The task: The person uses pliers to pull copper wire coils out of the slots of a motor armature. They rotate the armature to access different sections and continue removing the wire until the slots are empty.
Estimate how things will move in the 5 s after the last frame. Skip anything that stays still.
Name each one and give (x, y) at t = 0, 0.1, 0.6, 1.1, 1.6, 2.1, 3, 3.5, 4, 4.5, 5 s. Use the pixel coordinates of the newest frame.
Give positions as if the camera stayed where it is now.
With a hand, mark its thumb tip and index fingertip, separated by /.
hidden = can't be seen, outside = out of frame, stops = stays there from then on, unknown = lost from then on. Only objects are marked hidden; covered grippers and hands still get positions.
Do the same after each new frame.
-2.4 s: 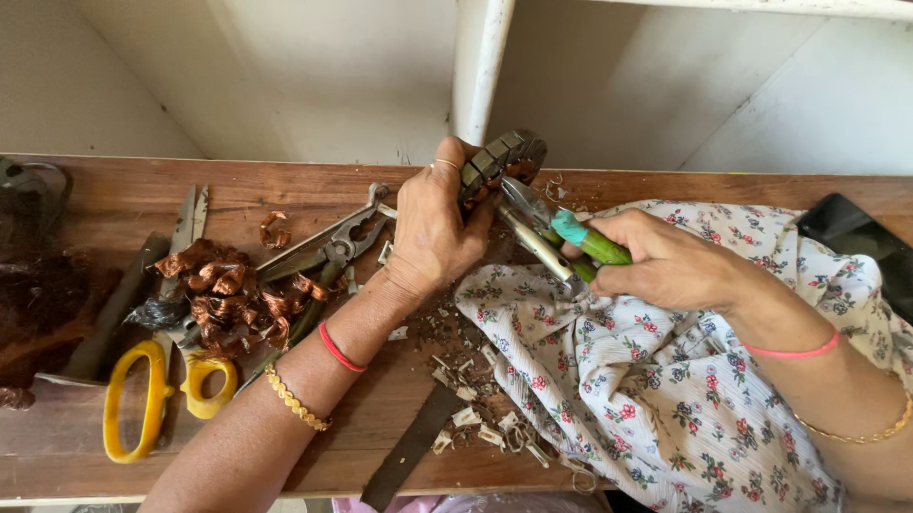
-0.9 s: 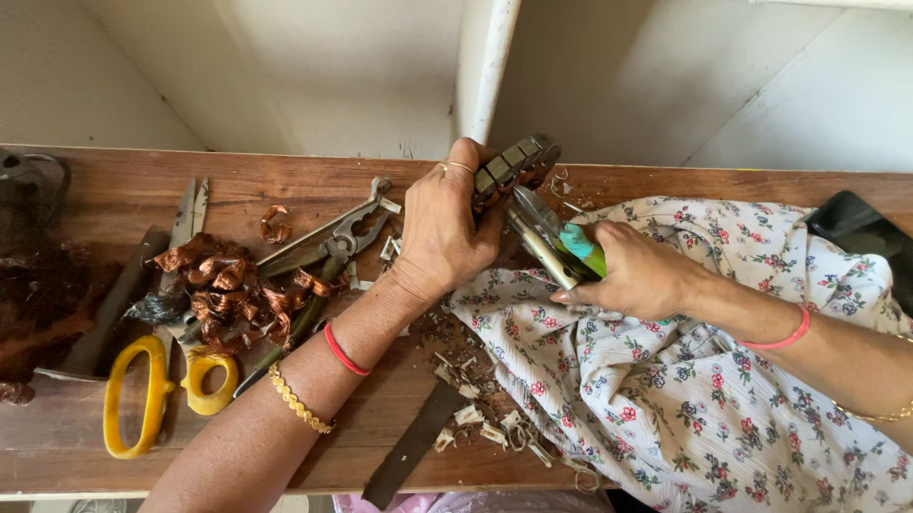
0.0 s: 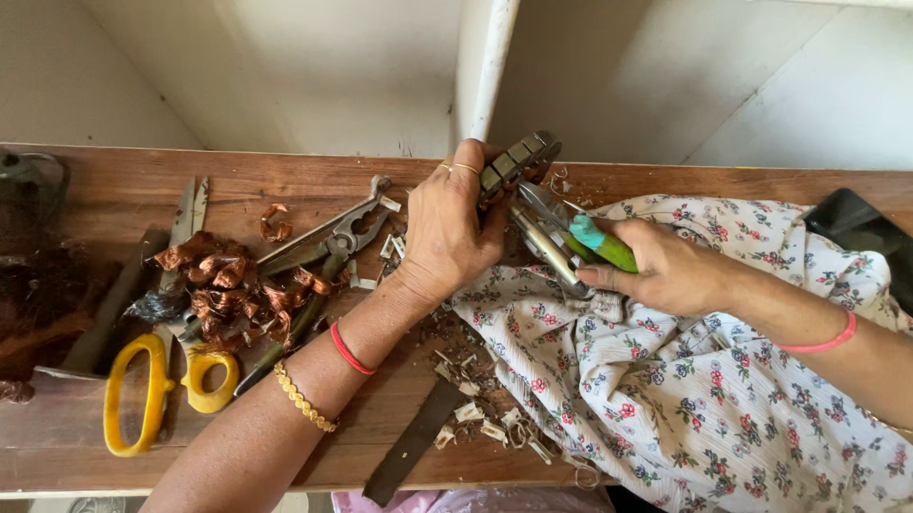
motor armature with shaft: (516, 170) (515, 165) (515, 169) (515, 166) (517, 171) (516, 170) (527, 174) (525, 177) (527, 176) (527, 187) (510, 157)
green-handled cutting pliers: (576, 237) (578, 232) (573, 240) (568, 237) (574, 240) (578, 241) (597, 235) (594, 240) (594, 240) (582, 254) (566, 224)
left hand: (495, 200)/(486, 159) (496, 201)/(486, 160) (498, 198)/(488, 161) (497, 193)/(486, 155) (501, 195)/(488, 158) (503, 192)/(489, 159) (513, 201)/(503, 166) (508, 205)/(503, 167) (509, 206)/(502, 164) (507, 210)/(507, 171) (497, 183)/(482, 144)
right hand: (576, 280)/(584, 252) (584, 286)/(589, 257) (569, 304)/(585, 262) (557, 301)/(579, 270) (611, 291)/(602, 273) (613, 301)/(584, 288) (624, 296)/(633, 280) (594, 300)/(595, 283) (597, 305)/(596, 290) (581, 310)/(604, 287) (568, 296)/(603, 248)

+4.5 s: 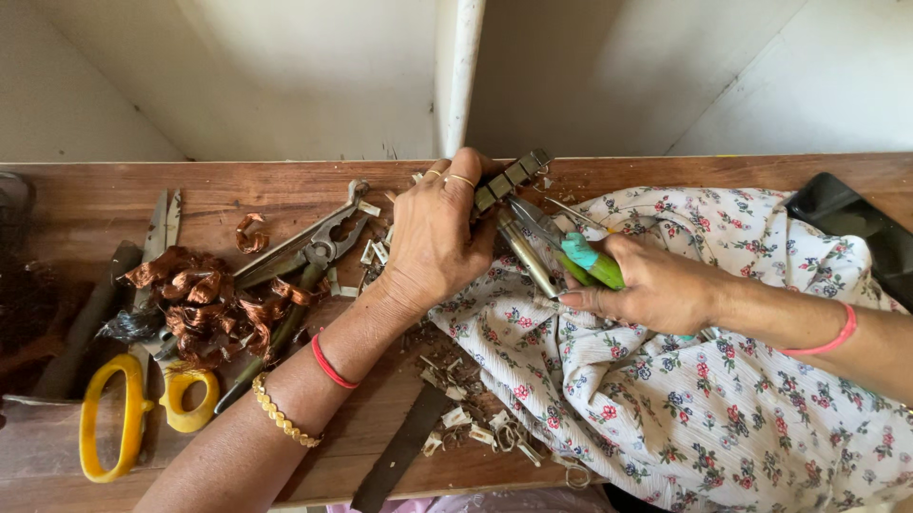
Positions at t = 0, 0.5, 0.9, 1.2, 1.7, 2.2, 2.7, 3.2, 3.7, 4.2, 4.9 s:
motor armature with shaft: (508, 185) (490, 156) (493, 158) (495, 159) (493, 161) (494, 166) (494, 163) (498, 169) (502, 179) (493, 166) (482, 158)
green-handled cutting pliers: (568, 251) (552, 222) (552, 225) (554, 225) (550, 230) (550, 236) (563, 228) (564, 238) (580, 240) (569, 231) (570, 240)
left hand: (489, 210)/(487, 170) (479, 183)/(461, 144) (476, 190)/(463, 153) (474, 194)/(464, 154) (477, 191)/(464, 157) (475, 193)/(466, 153) (482, 190)/(469, 154) (485, 191)/(470, 158) (485, 203)/(478, 160) (476, 190)/(465, 151) (473, 185)/(452, 154)
right hand: (569, 306)/(592, 283) (556, 293)/(590, 243) (565, 284)/(556, 255) (565, 270)/(577, 239) (542, 312)/(564, 272) (536, 304)/(556, 249) (589, 285)/(574, 258) (606, 299)/(578, 268) (627, 300)/(603, 298) (598, 291)/(583, 284) (606, 299)/(573, 268)

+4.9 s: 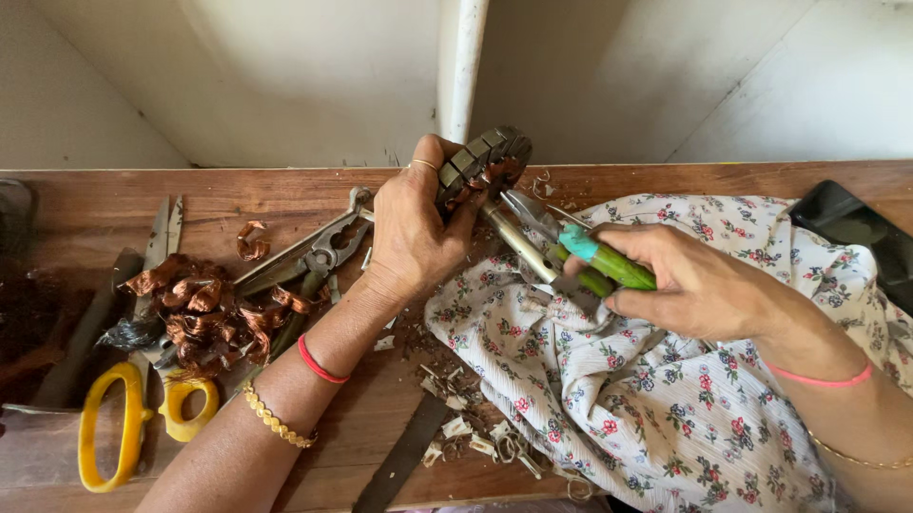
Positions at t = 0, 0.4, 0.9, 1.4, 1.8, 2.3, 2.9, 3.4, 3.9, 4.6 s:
motor armature with shaft: (484, 168) (490, 166) (490, 165) (496, 171) (503, 177) (498, 167) (501, 176) (497, 176) (477, 171) (479, 165)
green-handled cutting pliers: (571, 249) (566, 237) (557, 229) (572, 232) (576, 237) (568, 229) (571, 235) (560, 232) (584, 180) (555, 233)
left hand: (474, 194)/(453, 164) (480, 194)/(457, 164) (476, 198)/(456, 159) (483, 208)/(463, 163) (486, 213)/(473, 175) (482, 207)/(458, 163) (482, 207)/(464, 162) (479, 200)/(471, 161) (472, 193)/(454, 162) (471, 192)/(450, 158)
right hand: (606, 310)/(573, 278) (600, 297)/(564, 261) (581, 286)/(556, 255) (608, 286)/(596, 284) (618, 298)/(616, 285) (587, 276)/(590, 246) (576, 295)/(583, 276) (583, 279)/(568, 288) (593, 240)/(584, 198) (600, 288)/(567, 273)

